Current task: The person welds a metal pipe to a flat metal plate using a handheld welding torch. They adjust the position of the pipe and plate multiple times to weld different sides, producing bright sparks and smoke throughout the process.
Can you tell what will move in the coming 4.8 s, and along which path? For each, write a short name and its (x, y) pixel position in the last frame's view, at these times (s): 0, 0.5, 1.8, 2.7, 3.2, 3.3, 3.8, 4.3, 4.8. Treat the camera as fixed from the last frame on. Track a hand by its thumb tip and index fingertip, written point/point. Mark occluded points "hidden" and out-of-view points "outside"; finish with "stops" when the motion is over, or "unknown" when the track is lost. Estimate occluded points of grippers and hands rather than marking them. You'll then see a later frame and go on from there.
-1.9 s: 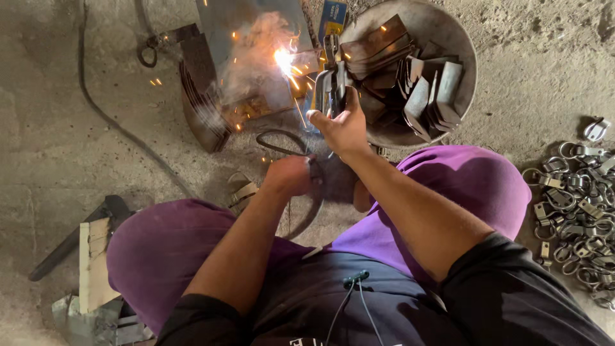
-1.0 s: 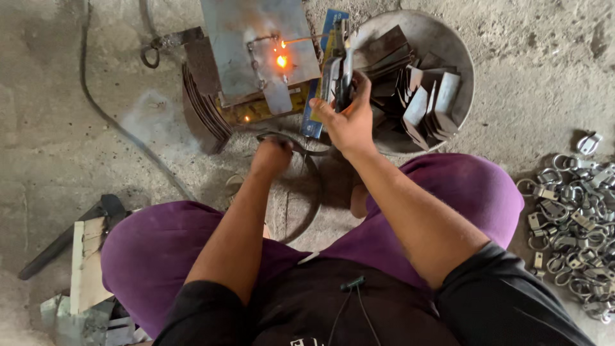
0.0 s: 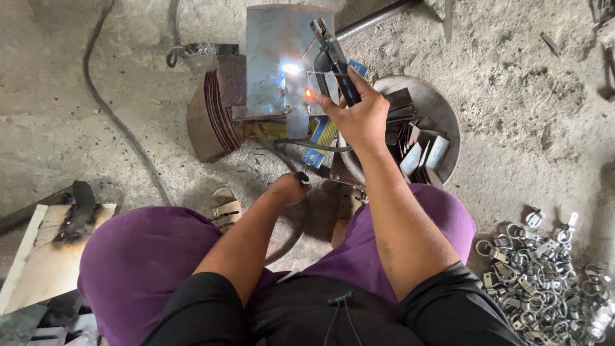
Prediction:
black welding electrode holder: (336, 63) (339, 63) (368, 65) (334, 82) stops
gray steel plate with tab: (290, 62) (290, 62) (288, 65) (281, 75) stops
left hand: (311, 187)/(307, 181) (310, 185)/(305, 177) (295, 137)/(305, 144) (251, 140)/(263, 146) (279, 171)/(273, 174) (286, 176)/(280, 176) (290, 181)/(285, 183) (290, 181)/(280, 176) (291, 181)/(285, 181)
right hand: (317, 101)/(350, 70) (324, 96)/(345, 70) (355, 88)/(373, 74) (322, 113)/(346, 84) (323, 114)/(338, 86) (323, 115)/(338, 86) (325, 115)/(344, 86) stops

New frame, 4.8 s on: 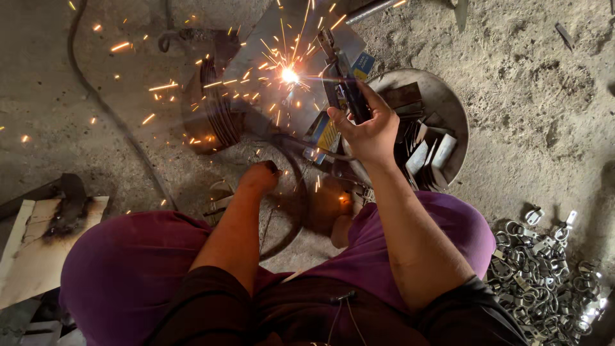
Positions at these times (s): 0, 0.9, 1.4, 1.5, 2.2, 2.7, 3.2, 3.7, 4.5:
black welding electrode holder: (343, 77) (342, 76) (339, 77) (347, 80) (413, 92) (423, 116) (421, 114) (404, 112) (391, 86)
gray steel plate with tab: (292, 65) (292, 65) (292, 65) (291, 65) (283, 66) (271, 63) (268, 95) (79, 172) outside
left hand: (281, 172)/(274, 172) (279, 169)/(271, 166) (273, 157)/(269, 156) (267, 146)/(268, 143) (250, 123)/(257, 129) (242, 120)/(246, 125) (263, 94)/(268, 93) (111, 116)/(116, 112) outside
right hand: (329, 110)/(351, 79) (328, 110)/(347, 82) (326, 111)/(350, 82) (332, 103)/(358, 76) (412, 87)/(400, 98) (420, 109)/(411, 112) (421, 100)/(413, 103) (402, 96)/(397, 102) (399, 78)/(397, 72)

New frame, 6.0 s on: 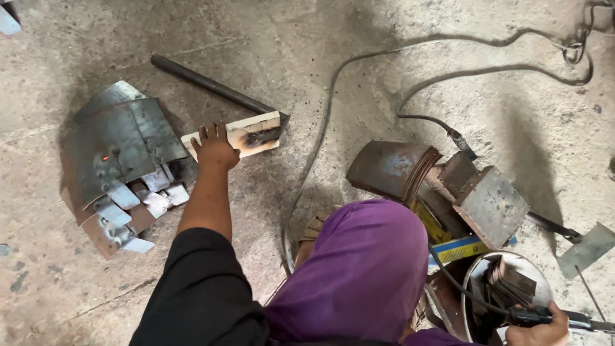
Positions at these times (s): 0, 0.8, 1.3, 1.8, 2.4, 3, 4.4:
black welding electrode holder: (550, 318) (542, 308) (511, 336) (543, 344) (532, 336) (547, 272) (551, 286)
white metal plate with dark pipe attached: (235, 133) (239, 163) (309, 123) (536, 210) outside outside outside
left hand: (238, 153)/(220, 120) (236, 144)/(221, 136) (334, 136)/(339, 118) (517, 167)/(565, 164) (607, 272)/outside (574, 279)/(602, 274) (585, 299)/outside
right hand: (550, 298)/(545, 293) (547, 291)/(537, 290) (512, 327)/(514, 327) (532, 327)/(534, 332) (526, 317)/(529, 324) (515, 265)/(550, 279) (541, 272)/(545, 282)

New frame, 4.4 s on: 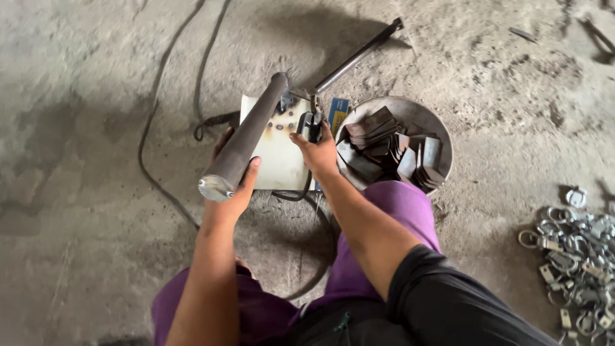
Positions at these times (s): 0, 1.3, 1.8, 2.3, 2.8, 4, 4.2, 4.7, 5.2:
black welding electrode holder: (312, 125) (333, 130) (325, 143) (320, 134) (316, 145) (318, 132) stops
white metal plate with dark pipe attached: (263, 136) (299, 140) (289, 136) (282, 135) stops
left hand: (259, 159)/(234, 133) (272, 152)/(266, 128) (281, 144)/(272, 123) (257, 140)/(251, 121) (281, 162)/(274, 124) (285, 163)/(272, 148) stops
right hand: (292, 137)/(316, 123) (313, 143)/(343, 127) (309, 154)/(329, 122) (304, 154)/(329, 126) (301, 162)/(318, 122) (301, 156)/(321, 122) (303, 158)/(320, 125) stops

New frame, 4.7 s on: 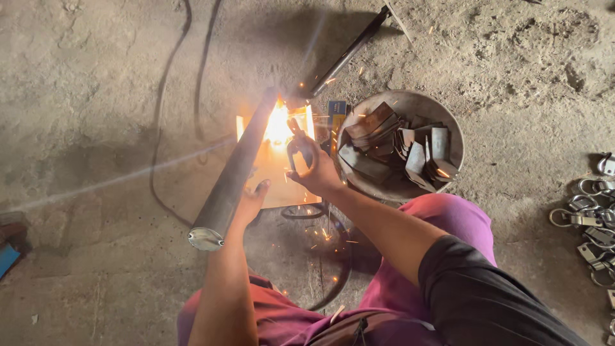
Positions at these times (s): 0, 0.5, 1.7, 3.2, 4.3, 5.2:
black welding electrode holder: (301, 146) (299, 144) (301, 148) (303, 146) (281, 168) (260, 171)
white metal plate with dark pipe attached: (262, 156) (261, 156) (265, 156) (264, 160) (275, 159) (234, 181)
left hand: (269, 181)/(252, 162) (268, 181)/(253, 164) (267, 182)/(252, 165) (250, 166)/(234, 154) (217, 171)/(195, 156) (186, 195)/(171, 189)
right hand: (288, 175)/(300, 138) (288, 174)/(299, 138) (289, 176)/(299, 133) (289, 169)/(308, 128) (295, 180)/(285, 161) (273, 180)/(264, 164)

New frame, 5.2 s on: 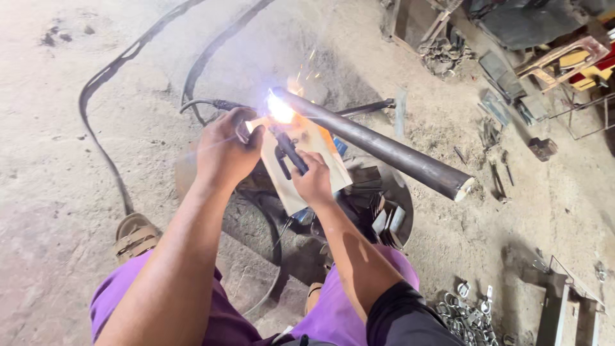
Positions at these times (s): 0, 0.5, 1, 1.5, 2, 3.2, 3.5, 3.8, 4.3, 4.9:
black welding electrode holder: (289, 152) (290, 154) (294, 148) (296, 153) (297, 149) (298, 150) (307, 163) (296, 153) stops
left hand: (261, 128)/(252, 114) (256, 129)/(247, 113) (256, 131)/(242, 121) (255, 132)/(245, 118) (256, 129)/(245, 120) (256, 130)/(245, 118) (255, 131)/(245, 122) (259, 130)/(252, 119) (258, 130)/(250, 119) (251, 133)/(242, 125)

